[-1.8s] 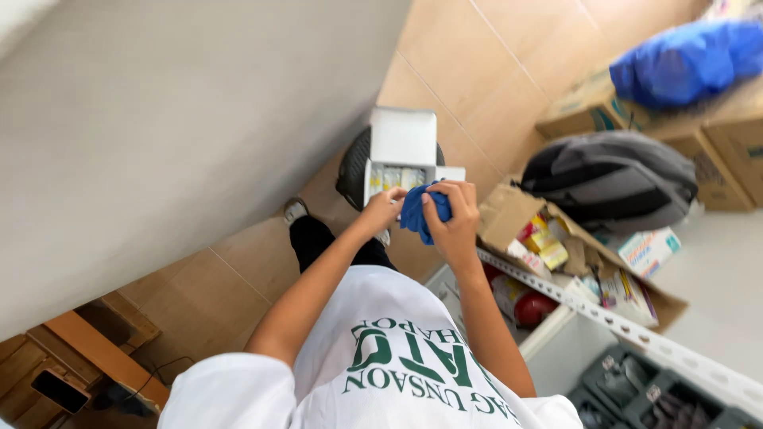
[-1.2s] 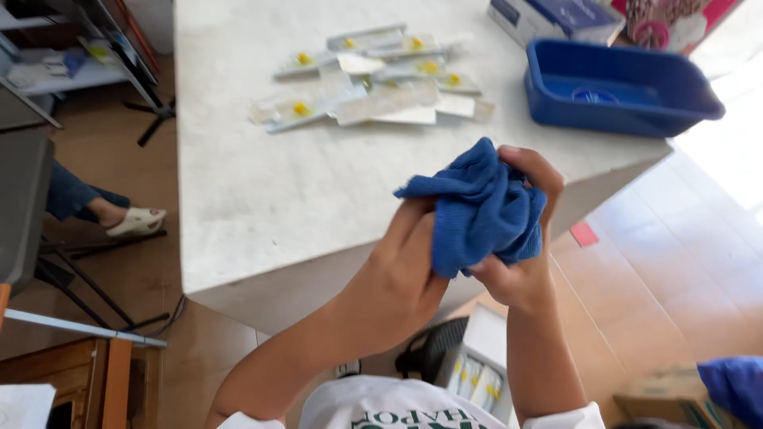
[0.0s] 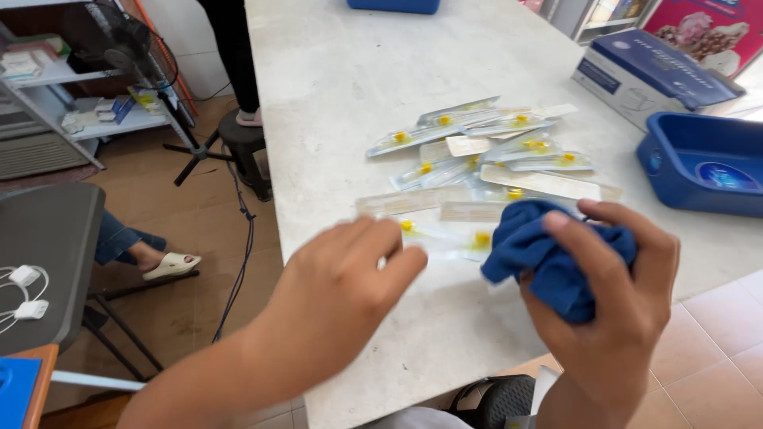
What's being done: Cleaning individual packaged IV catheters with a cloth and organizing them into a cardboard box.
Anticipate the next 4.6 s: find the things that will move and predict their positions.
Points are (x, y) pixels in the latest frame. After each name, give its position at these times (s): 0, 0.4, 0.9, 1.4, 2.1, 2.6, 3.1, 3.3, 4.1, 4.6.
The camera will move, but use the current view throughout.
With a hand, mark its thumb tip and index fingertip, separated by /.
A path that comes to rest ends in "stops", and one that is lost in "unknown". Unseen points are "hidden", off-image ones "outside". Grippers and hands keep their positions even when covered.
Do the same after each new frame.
blue cloth: (551, 255) (461, 312) (450, 326) (443, 332) (472, 318) (492, 355) (355, 327) (479, 417) (331, 354) (413, 387)
packaged IV catheter with yellow cap: (471, 243) (436, 281) (399, 323) (401, 325) (422, 324) (438, 335) (413, 232) (415, 330) (385, 310) (411, 334)
left hand: (392, 266)/(398, 270) (402, 332)/(396, 322) (394, 335)/(396, 324) (392, 334)/(391, 325) (399, 336)/(396, 323) (385, 332)/(403, 322) (330, 277)/(382, 229) (319, 336)/(387, 310) (301, 330)/(358, 315) (328, 333)/(384, 323)
right hand: (516, 280)/(554, 217) (450, 351)/(429, 287) (409, 354)/(425, 286) (419, 334)/(430, 313) (449, 317)/(460, 289) (468, 349)/(490, 323) (305, 314)/(272, 327) outside (250, 350)/(231, 368) (357, 382)/(369, 428)

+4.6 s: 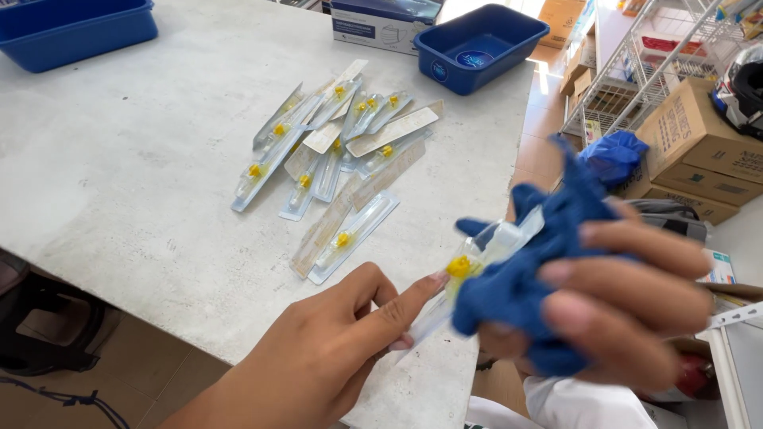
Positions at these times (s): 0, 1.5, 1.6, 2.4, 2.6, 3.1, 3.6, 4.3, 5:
blue cloth: (548, 274) (440, 280) (443, 278) (484, 269) (487, 228) (414, 280) (421, 274) (442, 270) (453, 270)
packaged IV catheter with yellow cap: (471, 272) (401, 287) (404, 286) (434, 270) (424, 257) hidden hidden hidden hidden
left hand: (403, 342)/(452, 282) (384, 300)/(381, 288) (386, 300)/(383, 287) (391, 286)/(385, 276) (381, 282)/(377, 274) (378, 290)/(368, 282) (386, 288)/(376, 283) (395, 288)/(385, 280) (400, 293)/(389, 285)
right hand: (493, 325)/(568, 314) (432, 295)/(427, 260) (430, 291)/(429, 260) (475, 284)/(469, 251) (480, 228)/(487, 198) (396, 278)/(395, 255) (408, 272)/(409, 249) (429, 270)/(425, 245) (451, 274)/(431, 240)

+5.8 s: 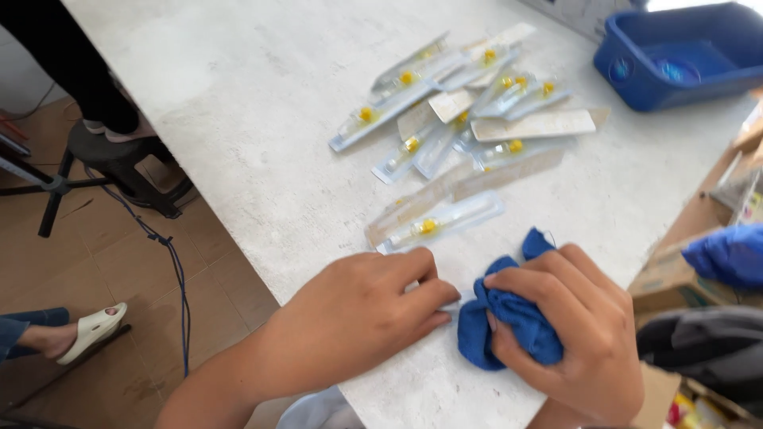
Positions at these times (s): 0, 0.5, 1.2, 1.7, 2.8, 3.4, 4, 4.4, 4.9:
blue cloth: (507, 319) (512, 325) (533, 316) (496, 311) (470, 323) (509, 338) (527, 324) (475, 321) (515, 370)
packaged IV catheter with yellow cap: (455, 307) (442, 328) (448, 308) (453, 294) (406, 315) (428, 307) (447, 300) (455, 312) (466, 327)
left hand: (445, 319)/(437, 305) (424, 332)/(417, 314) (427, 326)/(414, 309) (429, 307)/(427, 293) (400, 326)/(398, 305) (419, 327)/(420, 312) (415, 298)/(416, 287) (413, 289)/(432, 281) (426, 302)/(440, 301)
right hand: (492, 325)/(492, 283) (495, 337)/(511, 285) (532, 329)/(532, 288) (477, 322)/(481, 282) (445, 329)/(452, 286) (478, 336)/(496, 300) (500, 320)/(527, 289) (457, 324)/(465, 279) (505, 372)/(514, 328)

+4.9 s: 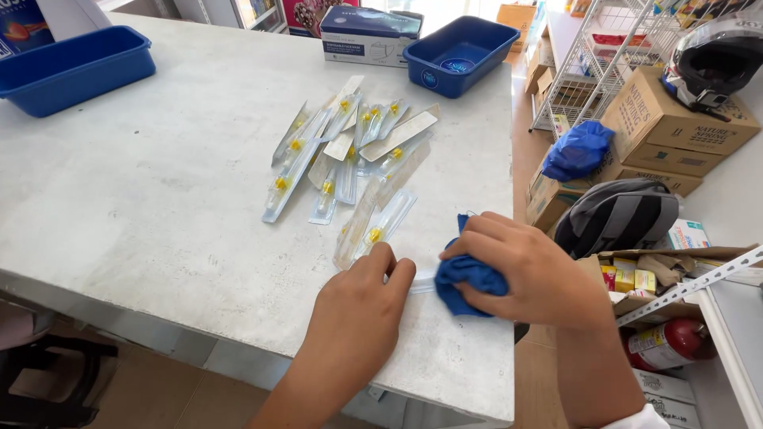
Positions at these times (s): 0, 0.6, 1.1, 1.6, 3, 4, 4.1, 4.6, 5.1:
blue cloth: (469, 282) (499, 297) (557, 313) (696, 374) (605, 335) (610, 266) (609, 269) (584, 307) (461, 292)
packaged IV catheter with yellow cap: (426, 285) (448, 291) (456, 273) (652, 329) (494, 290) hidden hidden hidden hidden
packaged IV catheter with yellow cap: (385, 226) (385, 226) (385, 226) (385, 226) (385, 226) (385, 226) (385, 226) (431, 239) (416, 300)
left hand: (390, 289)/(398, 280) (423, 289)/(403, 287) (407, 283)/(393, 283) (656, 415)/(636, 412) (503, 298)/(495, 304) (709, 322)/(713, 302) (672, 400)/(671, 391) (407, 266)/(398, 254) (420, 311)/(416, 303)
right hand: (466, 290)/(449, 257) (493, 308)/(478, 278) (543, 316)/(547, 285) (707, 416)/(731, 385) (594, 327)/(590, 320) (624, 258)/(621, 247) (625, 268)/(620, 249) (587, 333)/(623, 289) (434, 337)/(429, 278)

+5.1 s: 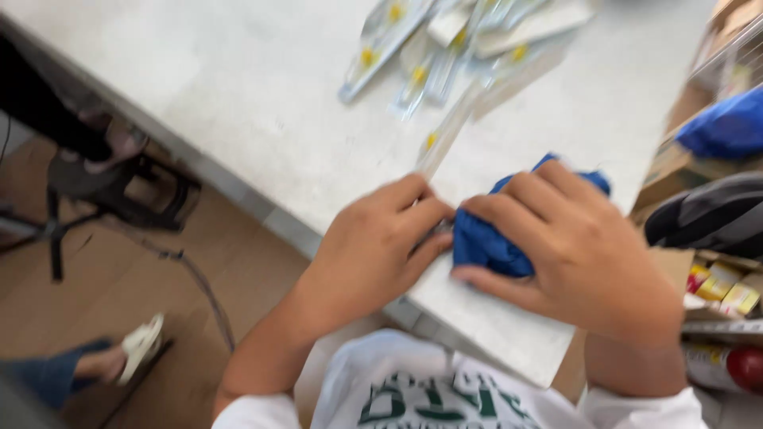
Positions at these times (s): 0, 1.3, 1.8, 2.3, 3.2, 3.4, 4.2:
blue cloth: (501, 232) (501, 251) (555, 266) (537, 261) outside outside (690, 302)
packaged IV catheter with yellow cap: (448, 224) (453, 249) (496, 257) (568, 155) (553, 258) (604, 274) (618, 276)
left hand: (448, 237)/(446, 227) (449, 245)/(454, 235) (444, 248)/(440, 238) (413, 217)/(425, 203) (524, 311)/(536, 303) (548, 312)/(558, 288) (602, 271)/(608, 258)
right hand: (453, 267)/(471, 207) (487, 280)/(472, 240) (524, 294)/(521, 259) (557, 224)/(568, 199) outside outside (671, 291)/(663, 265)

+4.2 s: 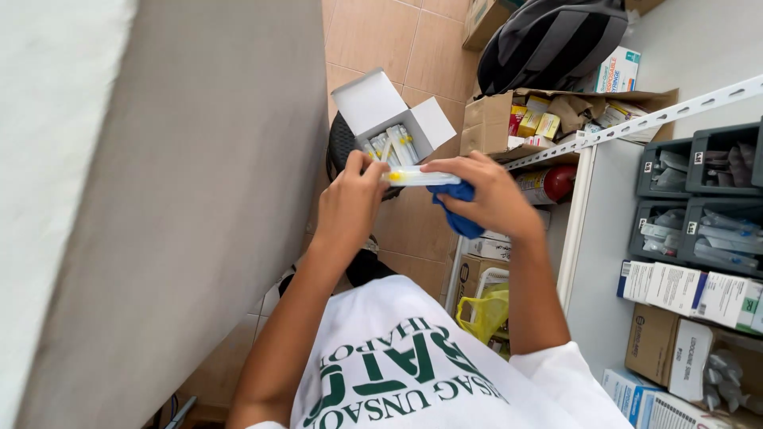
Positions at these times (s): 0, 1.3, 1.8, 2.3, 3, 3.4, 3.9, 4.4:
blue cloth: (459, 205) (413, 176) (349, 135) outside outside outside (31, 316) outside
packaged IV catheter with yellow cap: (420, 178) (381, 142) hidden hidden hidden hidden hidden hidden
left hand: (381, 187)/(382, 171) (394, 157)/(391, 146) (350, 289)/(354, 265) outside outside outside outside outside
right hand: (445, 196)/(432, 169) (405, 169)/(396, 152) (368, 136)/(381, 103) outside (22, 386)/outside outside (88, 337)/outside outside

